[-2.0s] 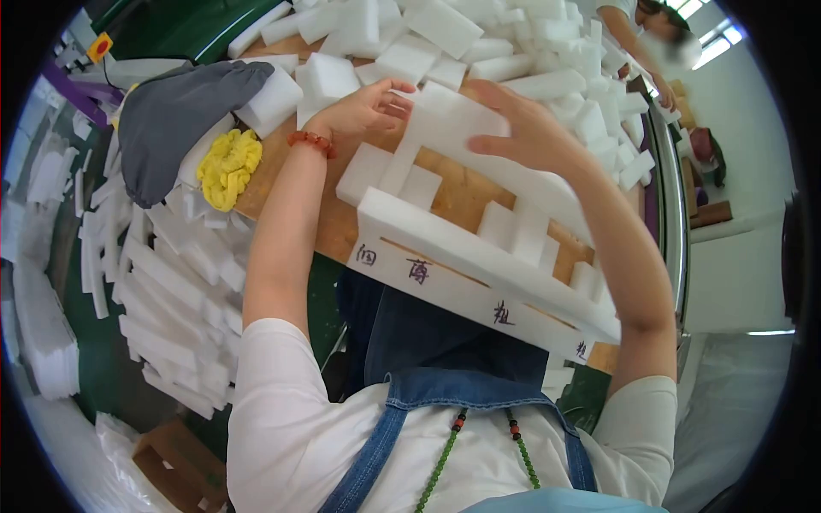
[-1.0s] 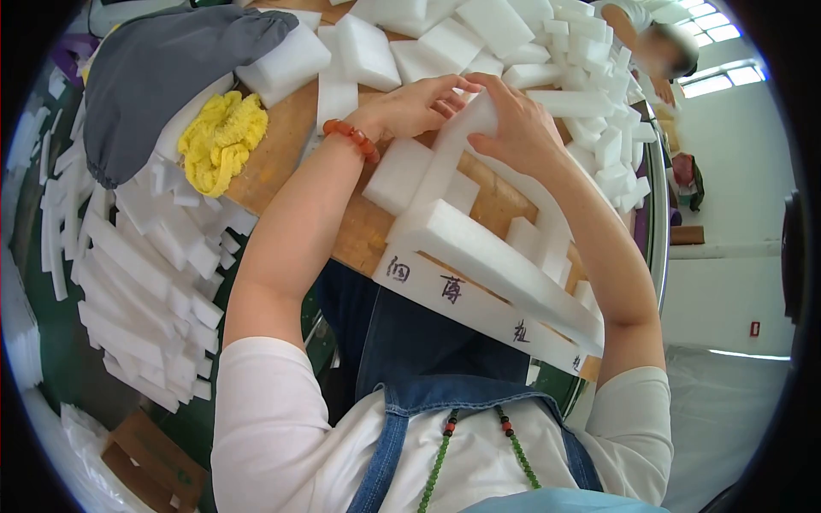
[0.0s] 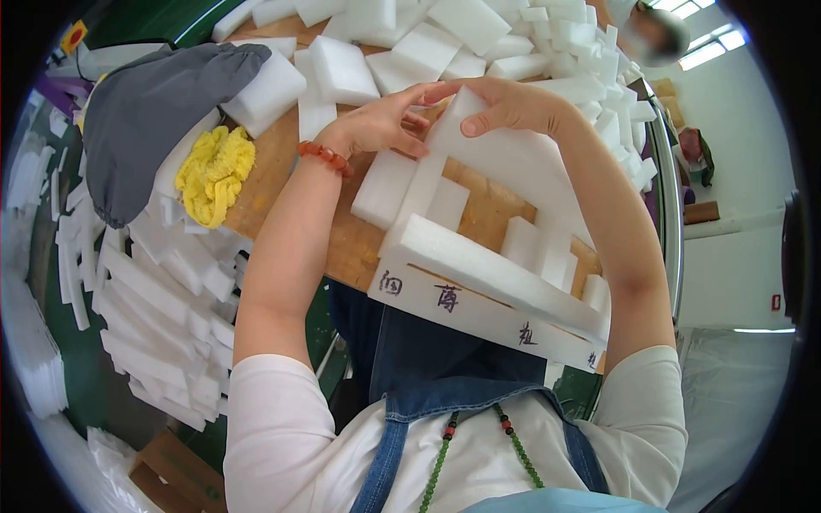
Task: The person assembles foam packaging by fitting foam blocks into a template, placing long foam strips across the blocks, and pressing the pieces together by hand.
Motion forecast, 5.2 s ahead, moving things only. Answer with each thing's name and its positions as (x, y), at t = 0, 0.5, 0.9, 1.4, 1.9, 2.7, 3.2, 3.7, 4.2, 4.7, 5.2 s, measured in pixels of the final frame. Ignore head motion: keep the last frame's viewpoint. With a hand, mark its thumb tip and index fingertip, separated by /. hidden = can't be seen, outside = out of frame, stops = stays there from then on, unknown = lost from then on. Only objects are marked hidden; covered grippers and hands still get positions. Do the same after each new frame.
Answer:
left hand: (419, 152)/(449, 93) (418, 151)/(444, 92) (420, 140)/(437, 86) (420, 134)/(445, 87) (427, 137)/(446, 90) (430, 137)/(445, 91) (426, 136)/(448, 109) (426, 139)/(450, 114) (426, 139)/(448, 114) (426, 131)/(445, 110) (440, 109)/(449, 115)
right hand: (462, 140)/(439, 98) (455, 138)/(438, 99) (454, 137)/(440, 98) (458, 130)/(441, 96) (457, 131)/(445, 102) (451, 104)/(447, 98) (445, 84)/(455, 109) (444, 85)/(453, 107) (444, 88)/(451, 109) (447, 80)/(447, 96) (450, 75)/(449, 94)

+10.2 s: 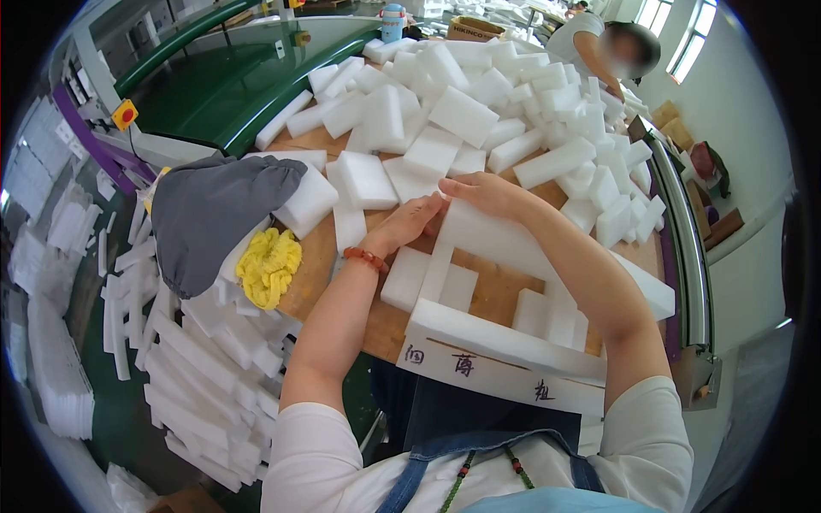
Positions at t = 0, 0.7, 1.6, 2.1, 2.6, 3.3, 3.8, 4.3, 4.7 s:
left hand: (441, 194)/(450, 218) (445, 197)/(451, 213) (446, 202)/(452, 216) (443, 199)/(451, 214) (444, 201)/(452, 215) (446, 202)/(454, 215) (447, 203)/(453, 217) (445, 202)/(456, 209) (482, 188)/(456, 175)

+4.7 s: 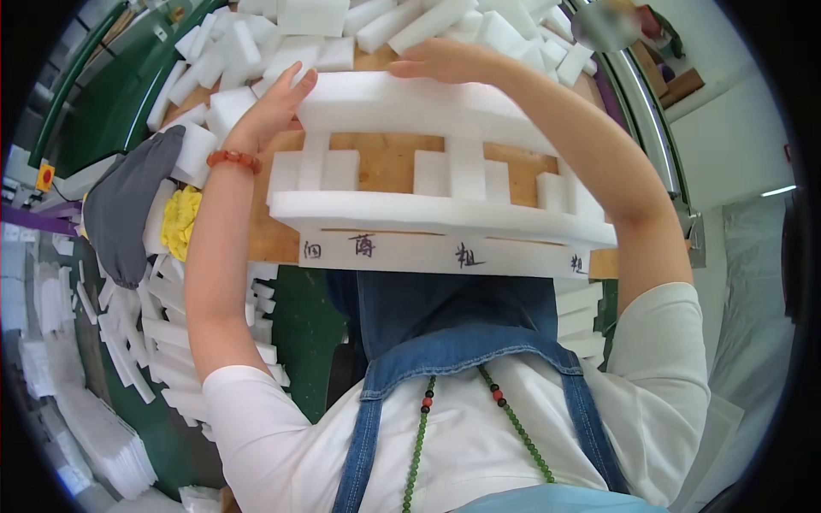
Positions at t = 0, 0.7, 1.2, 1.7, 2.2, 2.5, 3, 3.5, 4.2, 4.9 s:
long white foam strip: (462, 108) (451, 111) (450, 112) (440, 115) (445, 119) (449, 117) (453, 120) (460, 120) (509, 135) (509, 135)
left hand: (312, 69)/(304, 69) (340, 66)/(303, 67) (511, 99)/(486, 78) (531, 140)/(503, 113) (529, 142)/(497, 114) (530, 142)/(495, 113) (533, 146)/(498, 114) (528, 143)/(499, 112) (576, 128)/(571, 99) (621, 158)/(610, 124)
right hand: (392, 72)/(407, 72) (443, 101)/(461, 97) (578, 103)/(570, 97) (603, 135)/(586, 132) (610, 141)/(590, 136) (611, 140)/(590, 132) (602, 139)/(583, 132) (609, 141)/(588, 134) (608, 133)/(593, 128) (578, 145)/(577, 128)

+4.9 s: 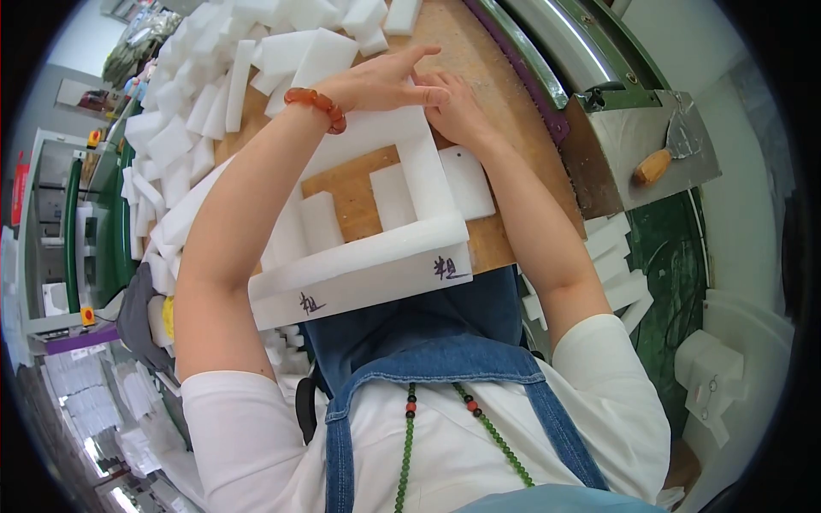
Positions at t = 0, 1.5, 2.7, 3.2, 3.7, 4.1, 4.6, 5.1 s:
left hand: (447, 97)/(434, 53) (445, 100)/(448, 59) (444, 97)/(426, 69) (447, 97)/(428, 65) (449, 98)/(427, 55) (449, 100)/(427, 58) (450, 98)/(429, 56) (452, 99)/(431, 65)
right hand: (430, 100)/(418, 81) (422, 100)/(422, 77) (426, 99)/(421, 104) (434, 104)/(426, 108) (438, 116)/(427, 112) (442, 119)/(424, 110) (435, 115)/(425, 111) (436, 87)/(437, 83)

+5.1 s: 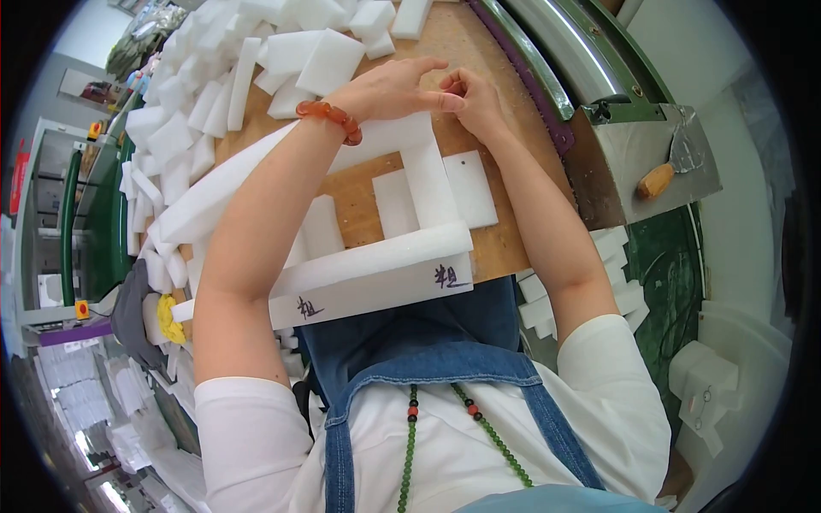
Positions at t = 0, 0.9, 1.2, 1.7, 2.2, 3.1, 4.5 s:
right hand: (443, 93)/(443, 90) (451, 78)/(450, 77) (444, 83)/(443, 77) (449, 80)/(446, 77) (445, 84)/(445, 76) (444, 82)/(447, 74) (443, 76)/(439, 88)

